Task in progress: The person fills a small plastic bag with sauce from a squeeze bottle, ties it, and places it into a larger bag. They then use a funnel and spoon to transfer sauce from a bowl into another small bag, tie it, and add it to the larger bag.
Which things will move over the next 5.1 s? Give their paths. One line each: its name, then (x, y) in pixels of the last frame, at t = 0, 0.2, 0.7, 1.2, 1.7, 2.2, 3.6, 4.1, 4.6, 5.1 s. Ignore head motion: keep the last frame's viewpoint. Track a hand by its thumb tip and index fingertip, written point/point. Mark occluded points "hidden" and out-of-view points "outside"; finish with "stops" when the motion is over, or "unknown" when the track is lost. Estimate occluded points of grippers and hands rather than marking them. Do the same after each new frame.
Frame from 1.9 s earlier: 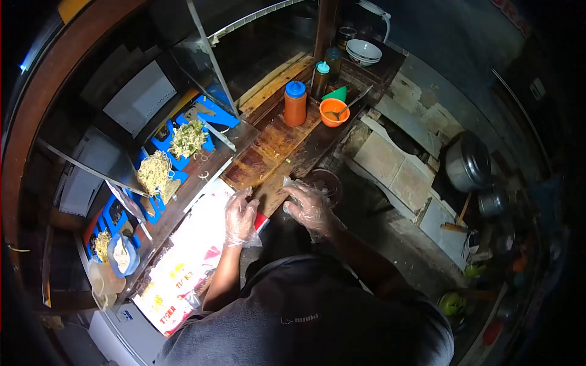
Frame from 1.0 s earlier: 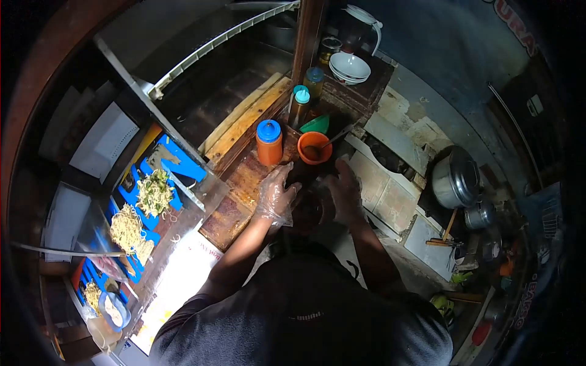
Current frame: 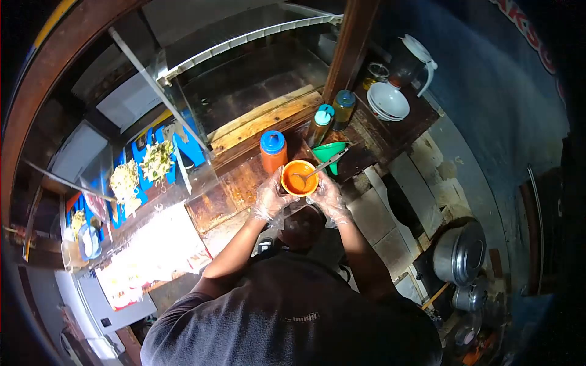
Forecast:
orange sauce bowl: (299, 178) (288, 183) stops
metal ladle spoon: (321, 167) (309, 168) stops
green plastic funnel: (330, 154) (330, 154) (330, 154) (331, 152) (334, 155) (347, 198) (248, 199) stops
left hand: (298, 197)/(284, 166) (287, 202)/(271, 172) (272, 205)/(264, 182) (334, 171)/(316, 154) (327, 159)/(316, 150) (330, 205)/(333, 196) (225, 205)/(226, 196) (184, 240)/(180, 226) (173, 251)/(168, 242) (181, 250)/(172, 237)
right hand: (308, 192)/(313, 168) (298, 196)/(301, 171) (315, 189)/(317, 171) (350, 146)/(355, 142) (353, 150)/(352, 146) (373, 203)/(369, 194) (252, 202)/(252, 194) (218, 234)/(215, 228) (183, 243)/(180, 236) (184, 241)/(182, 236)

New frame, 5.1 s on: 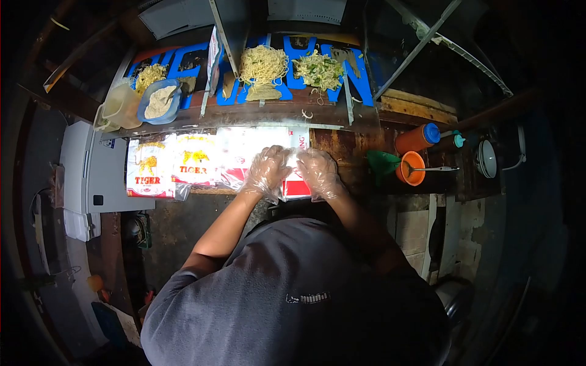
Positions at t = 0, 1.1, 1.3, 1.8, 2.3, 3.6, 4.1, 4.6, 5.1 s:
small clear plastic bag: hidden hidden hidden (289, 160) (295, 160) (337, 167) (332, 162) (340, 169) (350, 176)
left hand: (289, 170)/(287, 151) (286, 169)/(285, 150) (288, 169)/(286, 150) (285, 170)/(287, 149) (288, 171)/(289, 149) (321, 166)/(323, 165) (339, 171)/(329, 170) (332, 168)/(336, 173) (343, 168)/(348, 175)
right hand: (301, 163)/(302, 157) (295, 162)/(295, 156) (296, 160)/(297, 156) (296, 163)/(298, 157) (307, 159)/(309, 153) (359, 171)/(352, 178) (336, 177)/(330, 175) (353, 179)/(349, 171) (357, 178)/(347, 180)

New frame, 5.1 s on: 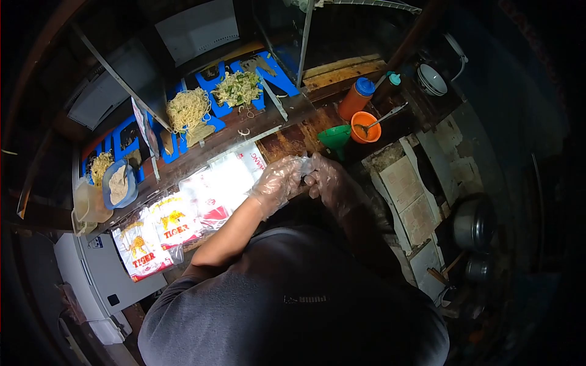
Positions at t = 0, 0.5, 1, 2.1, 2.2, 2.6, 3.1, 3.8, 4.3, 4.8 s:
small clear plastic bag: (306, 165) (302, 151) (305, 167) (314, 152) (317, 147) (322, 146) (319, 137) (317, 129) (318, 141) (318, 142)
left hand: (296, 161)/(305, 165) (299, 163)/(301, 166) (301, 167)/(304, 158) (303, 160)/(304, 148) (303, 155)/(305, 141) (325, 153)/(319, 131) (317, 146)/(313, 128) (318, 147)/(317, 132) (312, 143)/(310, 128) (309, 140)/(308, 127)
right hand: (312, 163)/(305, 170) (312, 166)/(315, 161) (311, 170)/(304, 173) (323, 152)/(327, 144) (327, 151)/(330, 147) (328, 153)/(330, 140) (322, 145)/(325, 135) (326, 145)/(327, 138) (323, 143)/(328, 137) (328, 138)/(326, 135)

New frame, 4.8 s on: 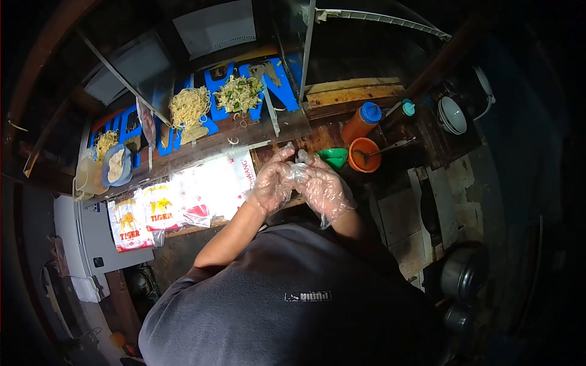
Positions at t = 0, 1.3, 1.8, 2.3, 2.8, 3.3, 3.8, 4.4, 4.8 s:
left hand: (290, 163)/(294, 148) (301, 168)/(289, 144) (295, 167)/(286, 139) (285, 166)/(284, 139) (293, 171)/(293, 146) (295, 172)/(284, 147) (294, 170)/(283, 148) (298, 173)/(293, 144) (297, 171)/(300, 150)
right hand: (309, 165)/(309, 161) (300, 166)/(303, 160) (307, 168)/(311, 163) (314, 164)/(314, 157) (300, 169)/(311, 161) (302, 168)/(305, 166) (302, 168)/(308, 166) (302, 174)/(302, 173) (311, 168)/(318, 168)

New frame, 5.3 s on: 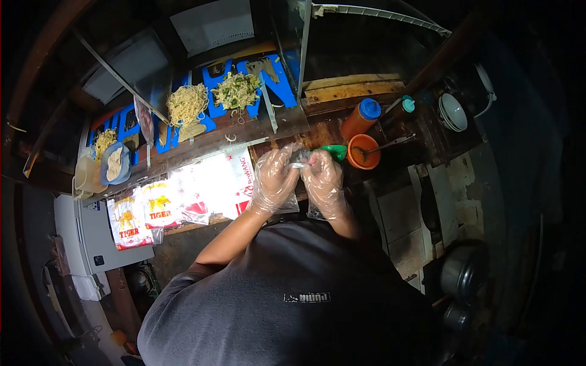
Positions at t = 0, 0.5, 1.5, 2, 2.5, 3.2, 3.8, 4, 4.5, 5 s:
green plastic funnel: (336, 152) (336, 152) (328, 155) (343, 136) (337, 142) (299, 141) (280, 157) (287, 160) (338, 152) (371, 144)
small clear plastic bag: (299, 161) (301, 168) (294, 167) (303, 161) (311, 169) (294, 164) (303, 172) (306, 175) (314, 183) hidden
left hand: (294, 165)/(297, 145) (299, 175)/(296, 162) (292, 169)/(289, 165) (300, 162)/(297, 158) (310, 165)/(311, 163) (299, 171)/(298, 151) (297, 184)/(304, 177) (297, 190)/(307, 182) (316, 186)/(331, 168) (335, 182)/(331, 160)
right hand: (305, 164)/(313, 160) (308, 170)/(310, 165) (340, 152)/(340, 162) (373, 153)/(369, 157) (361, 160)/(356, 164) (342, 158)/(337, 163) (329, 173)/(322, 181) (333, 176)/(326, 187) (359, 163)/(357, 165) (372, 151)/(371, 160)

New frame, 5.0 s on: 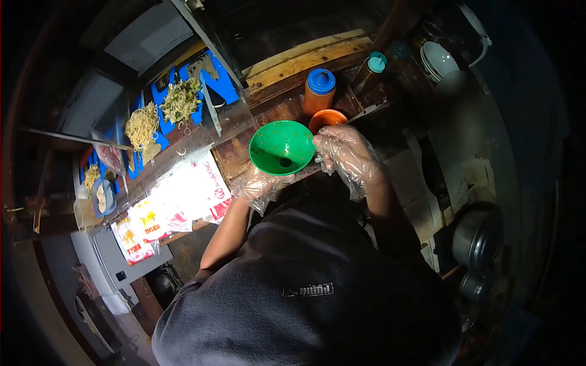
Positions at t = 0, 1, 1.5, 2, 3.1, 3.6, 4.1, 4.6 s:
metal ladle spoon: (359, 114) (352, 122) (352, 130) (360, 132) (378, 116) (344, 112) (326, 110) (321, 114)
green plastic funnel: (282, 148) (275, 151) (275, 149) (279, 139) (293, 127) (291, 124) (291, 120) (292, 118)
left hand: (291, 175)/(286, 150) (272, 157)/(269, 141) (276, 155)/(271, 138) (280, 150)/(275, 134) (293, 137)/(288, 118) (288, 137)/(287, 117) (288, 134)/(288, 116) (290, 130)/(289, 111)
right hand: (316, 140)/(319, 150) (360, 112)/(361, 109) (363, 124)/(365, 121) (378, 125)/(381, 117) (418, 114)/(421, 100) (373, 96)/(377, 85) (349, 102)/(356, 93) (335, 124)/(340, 110)

